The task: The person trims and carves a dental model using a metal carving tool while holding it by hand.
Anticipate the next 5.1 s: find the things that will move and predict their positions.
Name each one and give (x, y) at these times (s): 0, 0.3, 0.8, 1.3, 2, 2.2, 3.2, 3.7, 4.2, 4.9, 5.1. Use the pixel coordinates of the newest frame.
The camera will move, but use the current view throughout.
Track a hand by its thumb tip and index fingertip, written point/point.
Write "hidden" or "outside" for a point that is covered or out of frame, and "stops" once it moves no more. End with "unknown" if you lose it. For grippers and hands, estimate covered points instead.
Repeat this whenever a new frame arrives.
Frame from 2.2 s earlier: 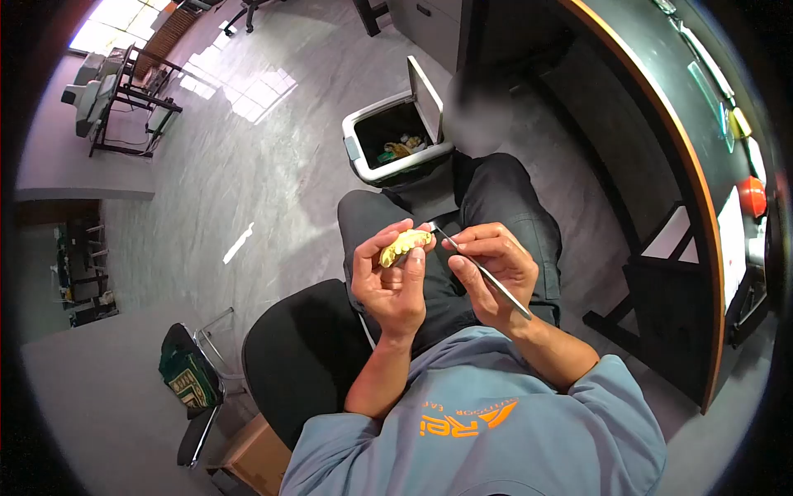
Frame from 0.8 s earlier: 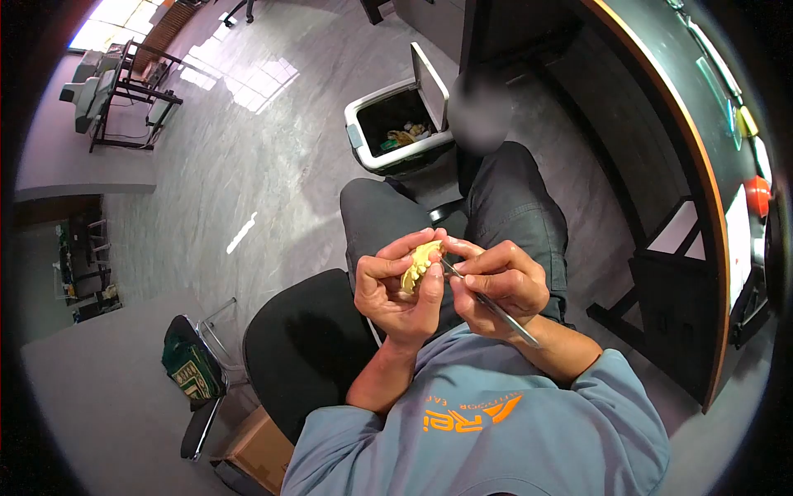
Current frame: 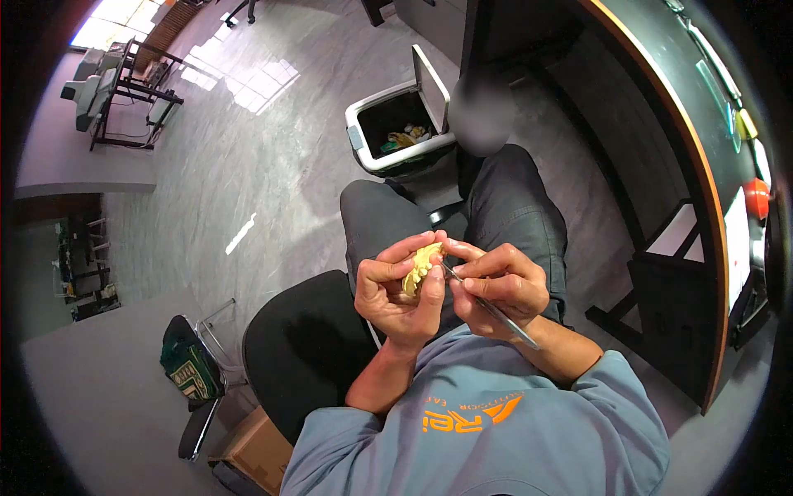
left hand: (433, 268)/(404, 266) (433, 268)/(404, 266) (435, 266)/(405, 266) (438, 264)/(408, 266) (437, 261)/(405, 243) (437, 260)/(406, 242) (436, 258)/(415, 236) stops

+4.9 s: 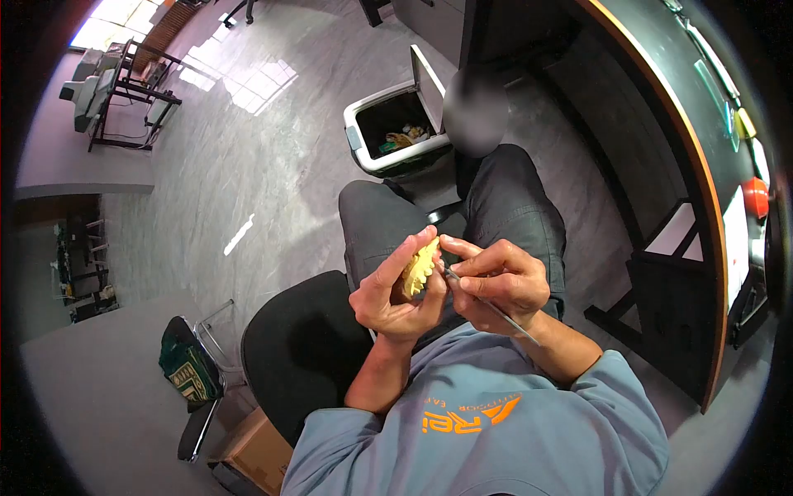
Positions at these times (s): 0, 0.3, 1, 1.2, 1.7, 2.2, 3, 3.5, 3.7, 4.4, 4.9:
yellow dental model: (420, 267) (421, 267) (420, 267) (420, 267) (418, 268) (414, 254) (413, 245) (415, 243) (411, 236) (416, 237) (418, 237)
metal carving tool: (489, 304) (491, 300) (490, 302) (491, 301) (490, 302) (504, 262) (486, 300) (500, 273) (508, 257) (503, 243) (504, 243)
right hand: (454, 281)/(460, 283) (455, 275)/(464, 276) (451, 280)/(460, 280) (453, 279)/(460, 280) (454, 280)/(459, 282) (466, 257)/(478, 252) (445, 290)/(453, 285) (465, 260)/(475, 258) (473, 244)/(479, 241) (470, 237)/(478, 230) (470, 236)/(478, 227)

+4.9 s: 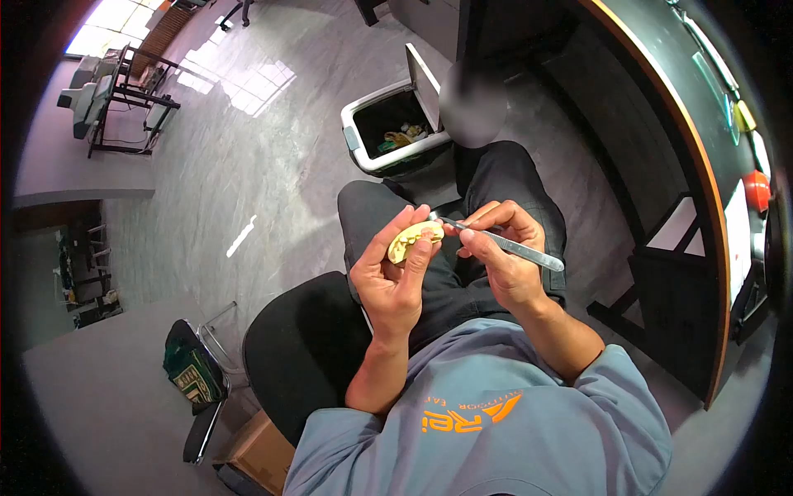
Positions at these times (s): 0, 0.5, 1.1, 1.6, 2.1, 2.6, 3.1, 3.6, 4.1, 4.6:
metal carving tool: (501, 242) (496, 277) (500, 268) (504, 278) stops
left hand: (425, 239)/(410, 207) (425, 240)/(416, 212) (436, 244)/(427, 218) (440, 249)/(419, 211) (437, 252)/(411, 208) (435, 251)/(409, 206) unknown
right hand: (466, 236)/(474, 227) (458, 258)/(468, 252) (462, 257)/(470, 248) (467, 264)/(473, 262) (461, 271)/(467, 265) stops

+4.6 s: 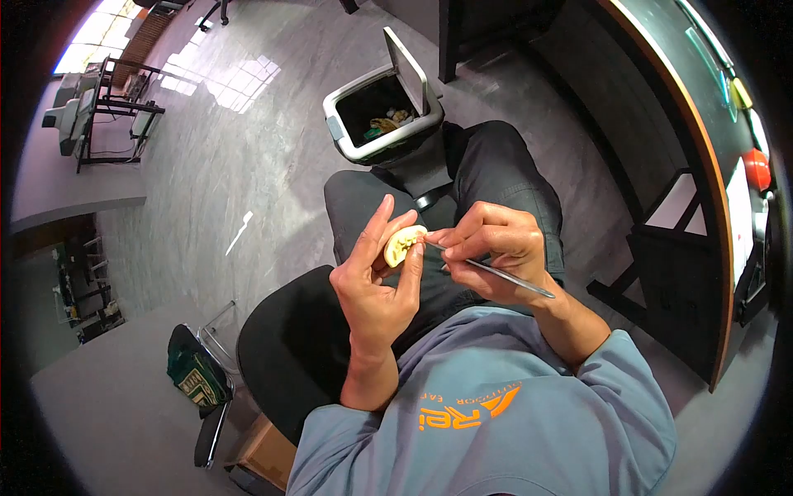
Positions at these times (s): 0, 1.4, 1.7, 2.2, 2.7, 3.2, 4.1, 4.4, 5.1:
metal carving tool: (489, 269) (489, 267) (495, 262) (492, 263) (493, 262) (496, 258) (493, 262) (500, 247) (501, 248)
right hand: (447, 260)/(448, 254) (447, 259)/(450, 255) (451, 258)/(455, 252) (446, 255)/(451, 249) (449, 254)/(454, 250) (452, 253)/(456, 250) (449, 257)/(452, 253) (458, 244)/(463, 240) (456, 236)/(459, 230)

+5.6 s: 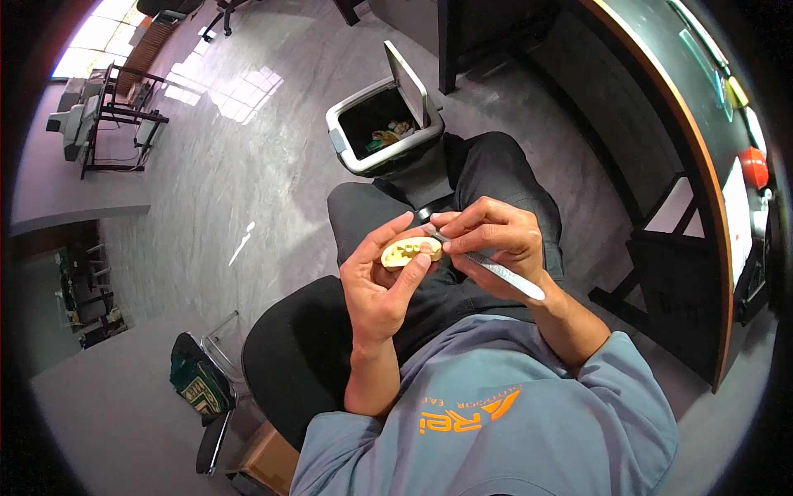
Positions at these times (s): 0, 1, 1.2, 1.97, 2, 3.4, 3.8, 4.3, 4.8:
yellow dental model: (410, 252) (408, 251) (407, 251) (400, 241) (400, 241) (460, 198) (489, 196) (506, 193) (510, 194)
metal carving tool: (487, 263) (492, 235) (486, 231) (496, 216) (496, 216) (531, 197) (551, 201) (566, 201) (571, 201)
left hand: (424, 254)/(408, 215) (422, 254)/(404, 214) (421, 257)/(403, 215) (413, 243)/(395, 209) (414, 242)/(394, 208) (348, 190)/(332, 175) (434, 244)/(443, 250) (453, 268)/(456, 276) (488, 261)/(492, 271)
right hand: (444, 256)/(447, 248) (452, 237)/(456, 228) (445, 235)/(451, 229) (476, 195)/(451, 208) (476, 196)/(451, 207) (486, 194)/(496, 184) (512, 196)/(521, 186) (530, 194)/(537, 186) (534, 197)/(542, 188)

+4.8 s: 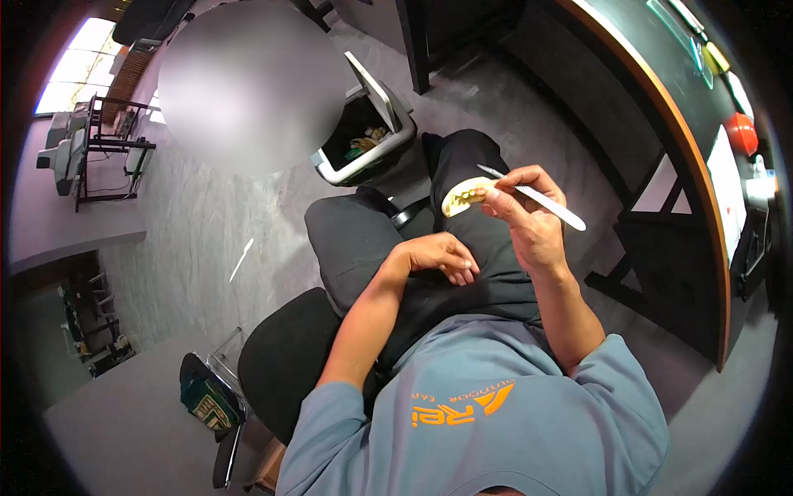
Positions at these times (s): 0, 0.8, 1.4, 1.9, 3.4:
yellow dental model: (467, 195) (440, 213) (451, 232) (426, 227) (312, 106)
metal carving tool: (533, 195) (503, 203) (517, 233) (491, 219) (356, 89)
left hand: (465, 260)/(471, 269) outside outside outside (319, 104)/(315, 96)
right hand: (491, 195)/(501, 184) (461, 206)/(470, 196) (471, 231)/(481, 221) (449, 221)/(458, 209) (334, 83)/(333, 87)

